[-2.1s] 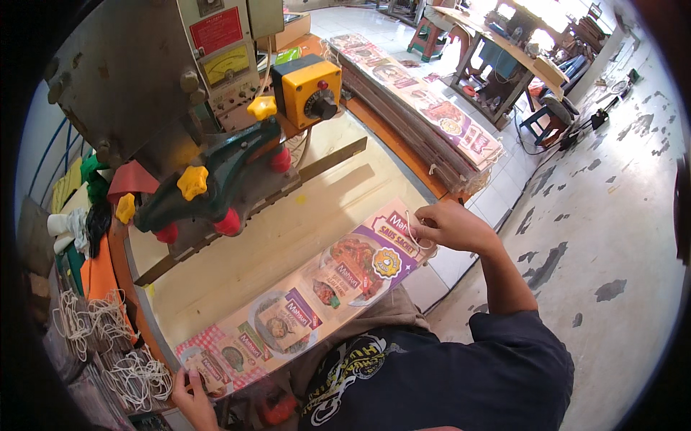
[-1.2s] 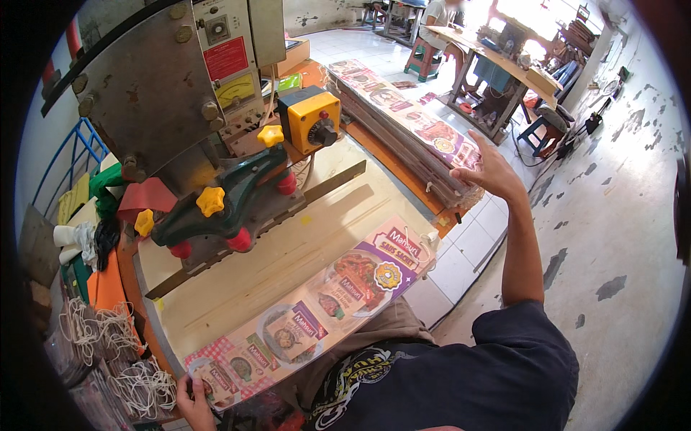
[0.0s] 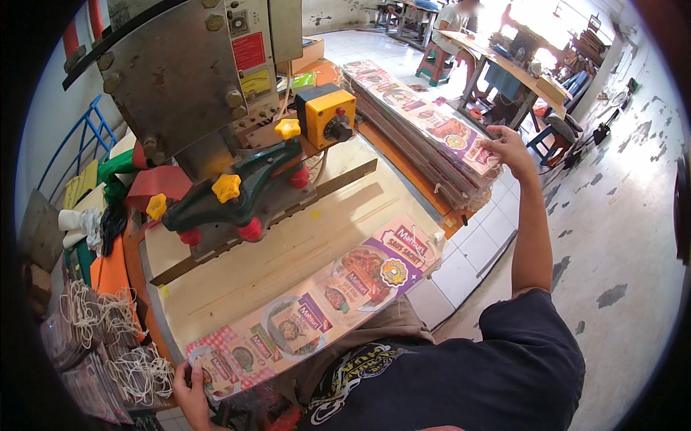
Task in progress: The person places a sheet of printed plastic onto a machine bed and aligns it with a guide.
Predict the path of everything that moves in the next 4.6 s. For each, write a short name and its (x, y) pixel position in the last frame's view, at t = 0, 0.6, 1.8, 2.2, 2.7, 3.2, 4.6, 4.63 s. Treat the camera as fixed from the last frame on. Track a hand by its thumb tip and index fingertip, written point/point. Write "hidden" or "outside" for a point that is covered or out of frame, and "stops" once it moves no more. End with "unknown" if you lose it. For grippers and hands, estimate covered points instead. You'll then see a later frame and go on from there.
long printed plastic sheet: (423, 113) (427, 102) (502, 101) (497, 131) (365, 266) (277, 285) (290, 292) (289, 289)
left hand: (193, 366)/(195, 368) (195, 367)/(195, 364) (190, 365)/(182, 354) (178, 363)/(176, 360) (167, 397)/(177, 338) (141, 364)/(141, 353) (146, 363)/(147, 350) (147, 361)/(148, 348)
right hand: (482, 143)/(488, 130) (504, 136)/(500, 124) (578, 181)/(573, 170) (568, 202)/(561, 190) (521, 172)/(507, 163) (408, 161)/(392, 169) (418, 169)/(404, 178) (416, 170)/(402, 177)

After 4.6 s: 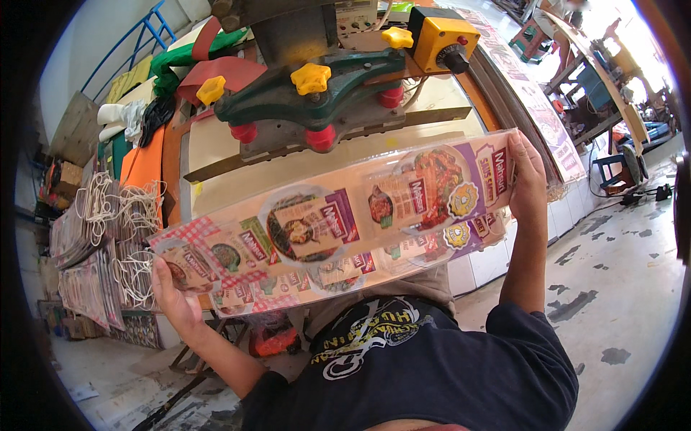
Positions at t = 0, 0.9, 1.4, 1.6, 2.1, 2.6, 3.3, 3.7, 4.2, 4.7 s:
long printed plastic sheet: (343, 215) (338, 186) (335, 184) (341, 200) (343, 190) (337, 176) stops
left hand: (158, 263)/(164, 248) (195, 241)/(191, 232) (154, 255)/(154, 239) (162, 252)/(160, 236) (202, 220)/(196, 205) (207, 211)/(205, 200) (207, 209)/(205, 197) (209, 208)/(208, 197) (213, 205)/(212, 196) (215, 205)/(214, 196)
right hand: (515, 135)/(497, 136) (480, 154)/(474, 148) (509, 140)/(500, 135) (506, 148)/(496, 146) (468, 145)/(467, 139) (453, 143)/(450, 137) (452, 149)/(449, 138) (454, 147)/(452, 138) stops

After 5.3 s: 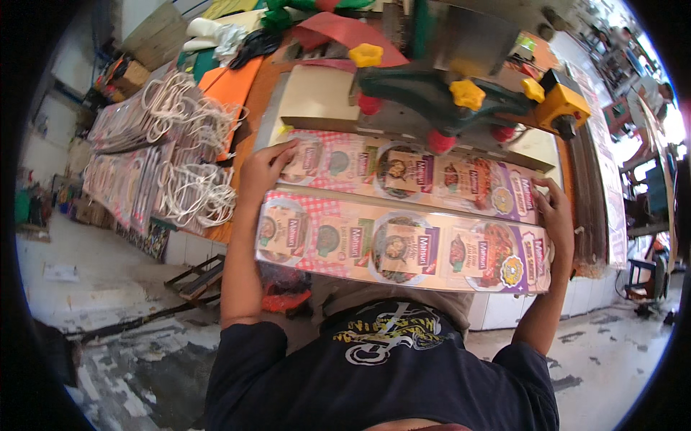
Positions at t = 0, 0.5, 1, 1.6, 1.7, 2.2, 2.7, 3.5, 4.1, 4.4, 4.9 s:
left hand: (289, 152)/(289, 142) (280, 152)/(282, 142) (279, 152)/(280, 144) (280, 152)/(281, 143) (280, 152)/(281, 143) (281, 152)/(282, 142) (278, 151)/(279, 140) (277, 151)/(278, 142) (282, 152)/(283, 143) (284, 151)/(285, 143) (268, 172)/(268, 157)
right hand: (532, 191)/(532, 182) (528, 188)/(529, 181) (528, 188)/(527, 181) (528, 188)/(528, 180) (528, 189)/(528, 180) (530, 189)/(529, 181) (529, 187)/(528, 180) (528, 185)/(526, 181) (529, 187)/(528, 179) (530, 190)/(527, 179) (543, 209)/(542, 195)

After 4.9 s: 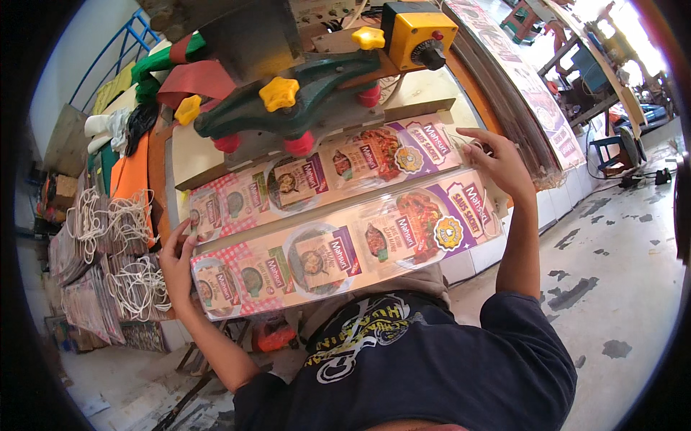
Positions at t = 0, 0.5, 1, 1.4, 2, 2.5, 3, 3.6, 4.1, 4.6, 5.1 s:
left hand: (192, 236)/(187, 221) (181, 242)/(181, 231) (181, 258)/(178, 243) (186, 253)/(185, 240) (183, 231)/(181, 221) (188, 226)/(182, 213) (189, 225)/(189, 215) stops
right hand: (466, 149)/(461, 135) (472, 153)/(468, 144) (469, 167)/(470, 158) (466, 161)/(460, 147) (464, 152)/(463, 137) (456, 145)/(450, 132) (449, 144)/(444, 130) stops

